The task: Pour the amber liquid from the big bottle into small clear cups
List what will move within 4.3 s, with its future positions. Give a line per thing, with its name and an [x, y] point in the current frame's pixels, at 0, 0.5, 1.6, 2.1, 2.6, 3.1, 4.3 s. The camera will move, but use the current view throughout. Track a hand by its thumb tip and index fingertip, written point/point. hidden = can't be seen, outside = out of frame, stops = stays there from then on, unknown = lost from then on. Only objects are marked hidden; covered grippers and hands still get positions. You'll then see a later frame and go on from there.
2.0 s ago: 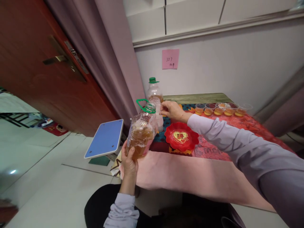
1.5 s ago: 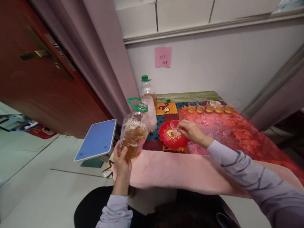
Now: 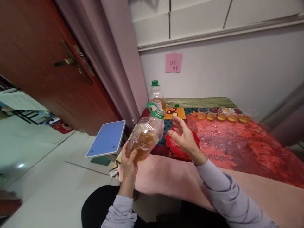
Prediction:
big clear bottle with green handle: [145, 136] [147, 140] [144, 146] [144, 147] [146, 146] stops
left hand: [136, 149]/[128, 142] [118, 149]/[128, 143] [120, 148]/[123, 145] [122, 148]/[124, 146] [123, 147]/[125, 144] [124, 146]/[125, 142] [124, 144]/[123, 141]
right hand: [168, 131]/[173, 116] [165, 128]/[165, 121] [165, 133]/[163, 129] [165, 136]/[163, 131] [167, 136]/[164, 130] [170, 133]/[165, 129] [171, 133]/[166, 128]

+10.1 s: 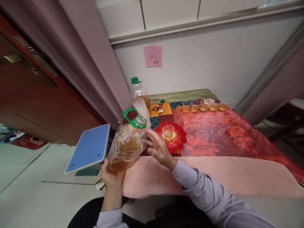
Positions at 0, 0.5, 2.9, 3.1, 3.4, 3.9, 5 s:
right hand: [148, 150]/[146, 131] [167, 133]/[168, 121] [148, 123]/[148, 123] unknown

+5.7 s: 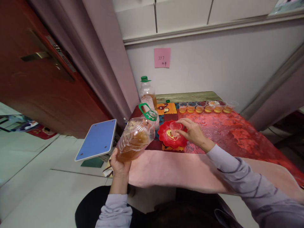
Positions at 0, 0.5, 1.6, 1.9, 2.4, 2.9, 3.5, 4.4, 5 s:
big clear bottle with green handle: [136, 137] [138, 140] [139, 142] [140, 141] [141, 141] stops
left hand: [116, 148]/[121, 143] [118, 148]/[122, 142] [118, 145]/[117, 140] [118, 144]/[116, 139] [121, 141]/[118, 138] [122, 140]/[117, 138] stops
right hand: [177, 129]/[175, 124] [153, 140]/[157, 124] [159, 136]/[158, 127] [161, 134]/[158, 127] [162, 133]/[159, 127] [163, 132]/[159, 128] stops

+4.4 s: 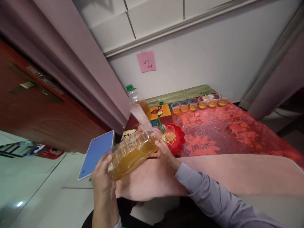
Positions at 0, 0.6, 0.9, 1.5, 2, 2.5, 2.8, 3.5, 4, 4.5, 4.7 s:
big clear bottle with green handle: [134, 152] [134, 153] [134, 153] [134, 153] [135, 152] [135, 151] [137, 151] [130, 151] [129, 151] [127, 152] [125, 153]
small clear plastic cup: [170, 133] [170, 133] [170, 133] [170, 133] [170, 133] [170, 133] [170, 133] [170, 133] [168, 135] [168, 130] [175, 123]
left hand: [113, 155]/[109, 154] [113, 156]/[109, 154] [113, 156]/[109, 155] [114, 156]/[109, 154] [114, 155]/[110, 154] [114, 155]/[111, 153] [116, 158]/[116, 153] [111, 168]/[115, 162] [111, 167]/[116, 161] [111, 166]/[114, 162] [111, 165]/[114, 163]
right hand: [155, 141]/[151, 136] [154, 141]/[151, 137] [154, 141]/[151, 137] [154, 141]/[151, 136] [155, 140]/[152, 134] [155, 140]/[152, 134] [154, 143]/[153, 134] [147, 160]/[141, 144] [164, 133]/[166, 126] [165, 131]/[168, 124] [171, 122]/[176, 118]

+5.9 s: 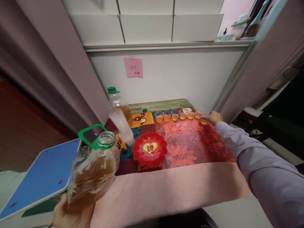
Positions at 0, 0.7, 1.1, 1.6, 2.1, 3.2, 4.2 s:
big clear bottle with green handle: [93, 172] [98, 169] [101, 167] stops
small clear plastic cup: hidden hidden hidden hidden hidden [129, 127] [150, 146]
right hand: [200, 117]/[208, 117] [134, 133]/[132, 131] [126, 137]/[129, 137] [129, 135]/[130, 135] [128, 136]/[128, 136] [133, 131]/[133, 132] [148, 148]/[150, 132]

